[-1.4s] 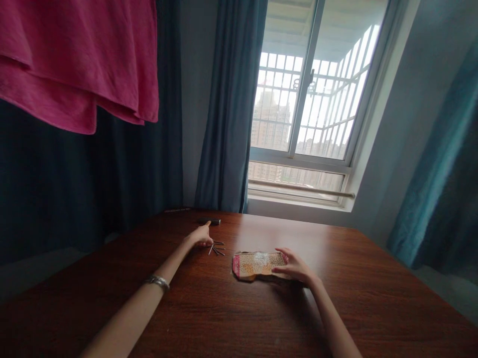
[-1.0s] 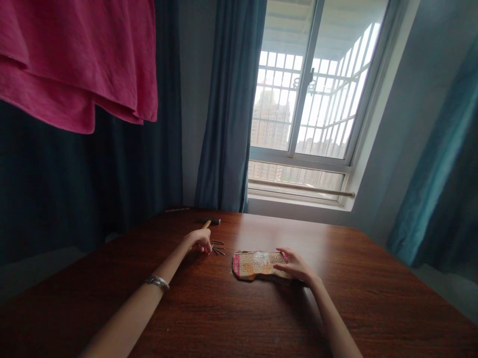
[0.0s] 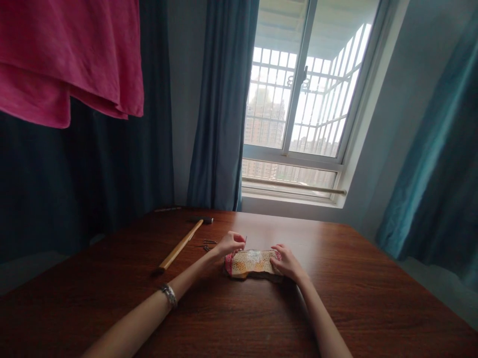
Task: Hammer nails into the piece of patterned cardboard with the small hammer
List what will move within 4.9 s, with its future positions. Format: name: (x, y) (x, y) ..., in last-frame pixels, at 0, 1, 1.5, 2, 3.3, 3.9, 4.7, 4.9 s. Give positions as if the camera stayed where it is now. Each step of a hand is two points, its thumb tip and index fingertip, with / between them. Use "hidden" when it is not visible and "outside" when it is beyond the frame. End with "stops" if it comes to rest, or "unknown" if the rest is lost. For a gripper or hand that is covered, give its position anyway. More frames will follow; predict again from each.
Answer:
small wooden-handled hammer: (185, 242) (185, 242) (185, 242) (172, 234) (252, 232) (259, 265) (255, 266) (255, 266)
thin metal nail: (246, 241) (250, 251) stops
left hand: (244, 246)/(244, 247) (250, 253)/(251, 253) (250, 255)/(252, 255) stops
right hand: (273, 259)/(271, 248) (274, 260)/(271, 251) (187, 254)/(182, 246) (162, 256)/(187, 236) (263, 240)/(265, 248) (277, 288)/(271, 310) (276, 284)/(269, 305) (275, 283)/(273, 307)

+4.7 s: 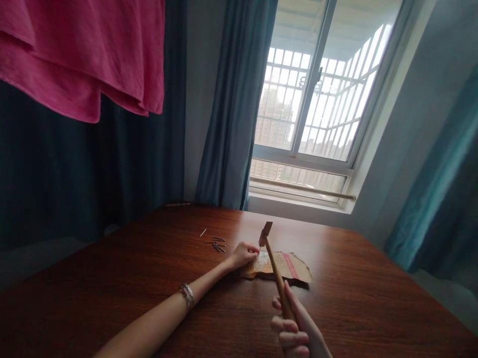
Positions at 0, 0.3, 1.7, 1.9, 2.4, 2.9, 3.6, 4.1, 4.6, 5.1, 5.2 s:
right hand: (289, 287)/(282, 308) (288, 286)/(286, 310) (289, 288)/(284, 310) (289, 289)/(283, 312) (279, 296)/(283, 308) (291, 296)/(281, 298) (287, 289)/(276, 295) (288, 286)/(276, 291) stops

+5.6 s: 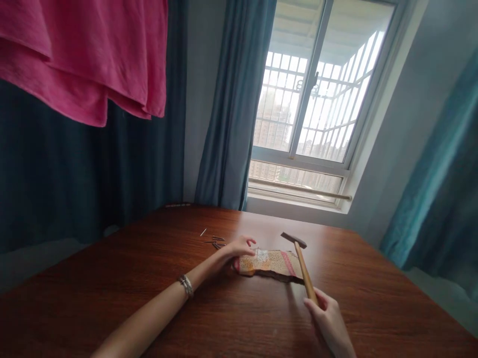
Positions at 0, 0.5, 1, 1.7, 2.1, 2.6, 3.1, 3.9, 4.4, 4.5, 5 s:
small wooden-handled hammer: (305, 272) (331, 289) (331, 287) (327, 281) (331, 292) stops
thin metal nail: (203, 232) (203, 232) (203, 232) (203, 232) (203, 232) (205, 230) (256, 228) (266, 240) (263, 243) stops
right hand: (306, 297)/(304, 293) (334, 310)/(334, 305) (338, 310)/(338, 307) (323, 282)/(327, 272) (287, 243)/(286, 241) (281, 246)/(278, 246) (269, 240)/(265, 239) (269, 238)/(267, 239) (265, 243)/(262, 243) (265, 243)/(262, 243) (265, 246)/(263, 247)

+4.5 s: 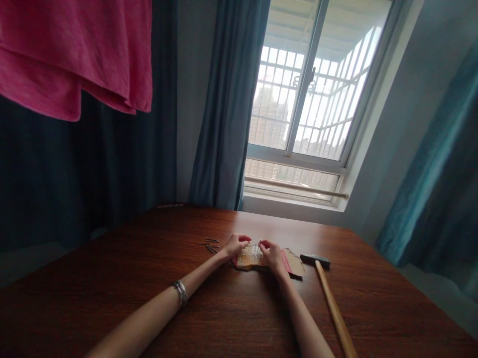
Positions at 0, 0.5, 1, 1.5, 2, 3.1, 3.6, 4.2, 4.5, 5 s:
small wooden-handled hammer: (328, 293) (328, 293) (328, 293) (328, 293) (328, 293) (326, 281) (284, 263) (281, 265) (279, 269) (278, 267)
left hand: (248, 243)/(251, 241) (258, 245)/(258, 242) (261, 248)/(260, 246) stops
right hand: (261, 245)/(258, 245) (261, 249)/(258, 249) (260, 249)/(259, 251) (260, 249)/(258, 251) (311, 252)/(310, 248) (328, 301)/(327, 303) (298, 289)/(297, 299) (292, 289)/(290, 294) (289, 290)/(289, 299) (289, 290)/(287, 299)

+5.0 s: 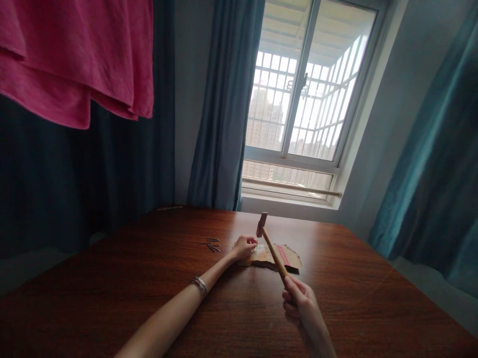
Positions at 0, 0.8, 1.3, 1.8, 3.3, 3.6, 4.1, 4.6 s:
small wooden-handled hammer: (276, 260) (274, 261) (274, 260) (273, 261) (320, 282) (321, 282) stops
right hand: (286, 277)/(285, 286) (285, 279)/(281, 284) (283, 279)/(278, 278) (283, 279)/(277, 280) (327, 300)/(327, 295) (330, 301)/(328, 295) (335, 309)/(333, 306) (307, 276)/(307, 273)

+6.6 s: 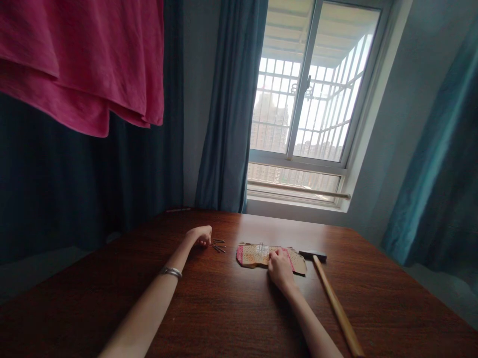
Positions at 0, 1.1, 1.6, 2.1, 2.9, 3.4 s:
right hand: (273, 260)/(270, 259) (269, 248)/(267, 247) (270, 238)/(268, 238) (267, 242)/(265, 243) stops

